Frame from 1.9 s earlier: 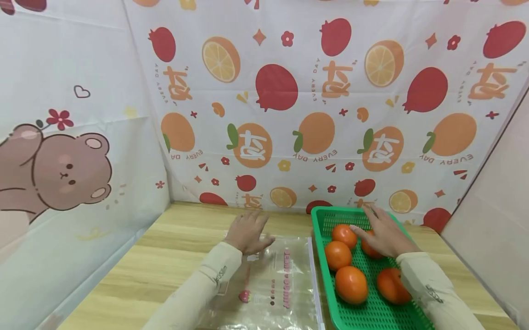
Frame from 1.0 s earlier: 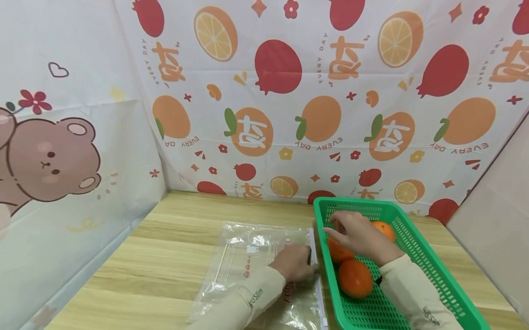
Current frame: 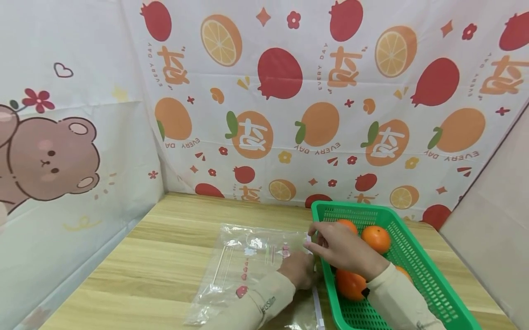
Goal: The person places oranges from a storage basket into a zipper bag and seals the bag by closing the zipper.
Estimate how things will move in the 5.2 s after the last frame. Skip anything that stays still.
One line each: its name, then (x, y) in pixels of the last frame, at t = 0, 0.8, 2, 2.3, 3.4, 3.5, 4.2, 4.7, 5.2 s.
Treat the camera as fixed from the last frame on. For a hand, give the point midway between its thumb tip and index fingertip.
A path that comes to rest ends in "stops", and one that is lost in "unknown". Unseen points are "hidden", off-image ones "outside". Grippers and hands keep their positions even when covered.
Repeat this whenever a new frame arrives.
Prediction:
clear plastic zipper bag: (258, 277) (256, 275) (263, 270) (263, 270) (271, 271) stops
left hand: (302, 274) (297, 267) (280, 245) (283, 244) (276, 243) (273, 243) (258, 240) (243, 237) (247, 237)
right hand: (294, 245) (290, 244) (291, 237) (289, 236) (292, 229) (291, 231) (298, 241) (308, 243) (308, 241)

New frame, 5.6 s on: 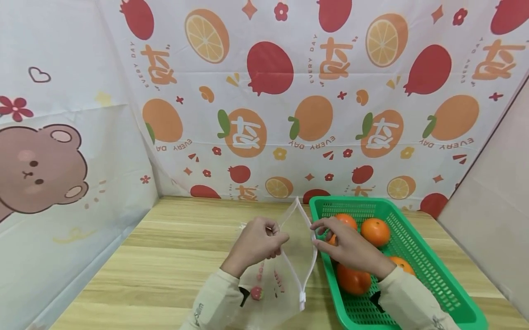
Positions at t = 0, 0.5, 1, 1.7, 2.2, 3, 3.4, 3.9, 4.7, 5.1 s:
orange: (354, 278) (354, 278) (350, 270) (351, 275) (347, 242) (319, 217) (298, 219) (298, 221) (294, 226) (297, 235)
left hand: (266, 243) (269, 240) (272, 239) (271, 238) (269, 236) (269, 236) (272, 238) (272, 237) (274, 230) (275, 231)
right hand: (299, 237) (322, 239) (329, 269) (331, 278) (329, 244) (307, 219) (289, 219) (285, 222) (278, 230) (277, 240)

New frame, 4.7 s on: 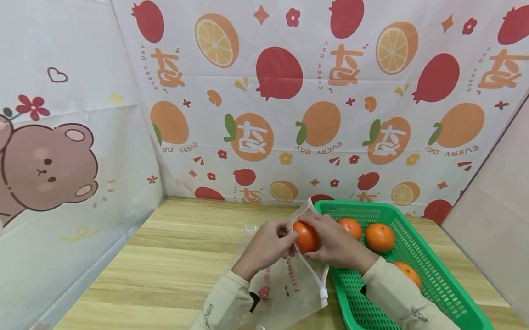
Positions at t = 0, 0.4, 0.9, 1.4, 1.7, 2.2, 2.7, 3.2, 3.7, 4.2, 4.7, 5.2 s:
orange: (306, 237) (307, 246) (300, 254) (293, 256) (289, 257) (284, 257) (281, 266) stops
orange: (348, 256) (348, 256) (348, 256) (348, 256) (348, 256) (348, 256) (348, 256) (348, 256) (348, 256) (343, 252) (343, 255) (346, 244)
right hand: (286, 239) (285, 250) (280, 256) (279, 259) (278, 257) (279, 260) (281, 254) (315, 217) (322, 239) (324, 254) (324, 262) (331, 246)

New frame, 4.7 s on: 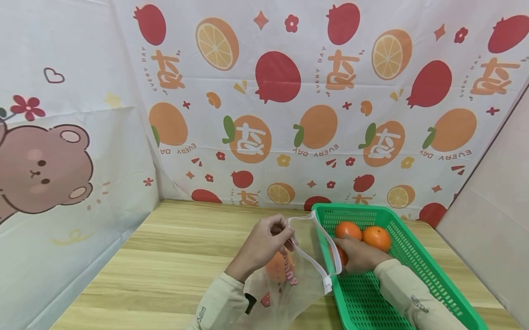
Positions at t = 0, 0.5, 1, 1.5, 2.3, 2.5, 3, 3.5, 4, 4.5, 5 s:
orange: (341, 255) (347, 245) (348, 222) (335, 218) (316, 239) (313, 242) (308, 256) (309, 267) (299, 270) (294, 269) (291, 277)
right hand: (321, 263) (328, 247) (328, 218) (316, 212) (300, 234) (299, 240) (292, 253) (286, 265) (283, 270) (278, 269) (275, 263)

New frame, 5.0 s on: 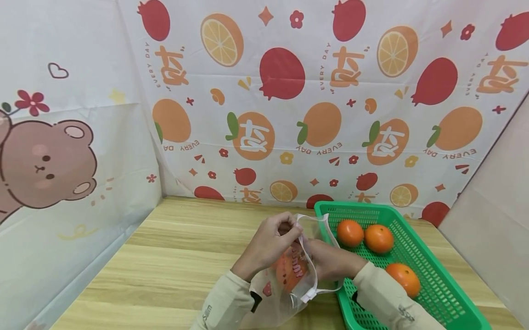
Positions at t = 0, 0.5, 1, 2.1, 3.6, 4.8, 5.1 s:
orange: (379, 239) (379, 239) (379, 239) (379, 239) (377, 239) (368, 204) (353, 207)
right hand: (276, 258) (276, 260) (278, 256) (342, 202) (357, 239) (351, 199) (338, 200)

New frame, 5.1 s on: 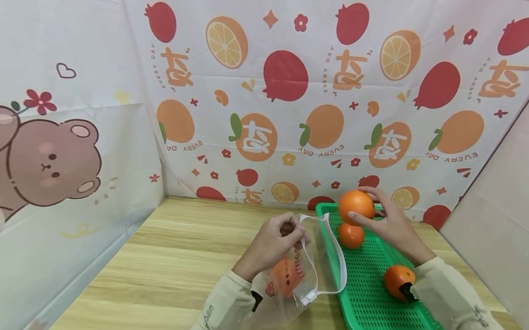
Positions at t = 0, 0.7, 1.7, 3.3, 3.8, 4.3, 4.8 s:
orange: (356, 208) (332, 232) (323, 254) hidden hidden (285, 270) (285, 270)
right hand: (340, 201) (321, 229) (307, 258) unknown

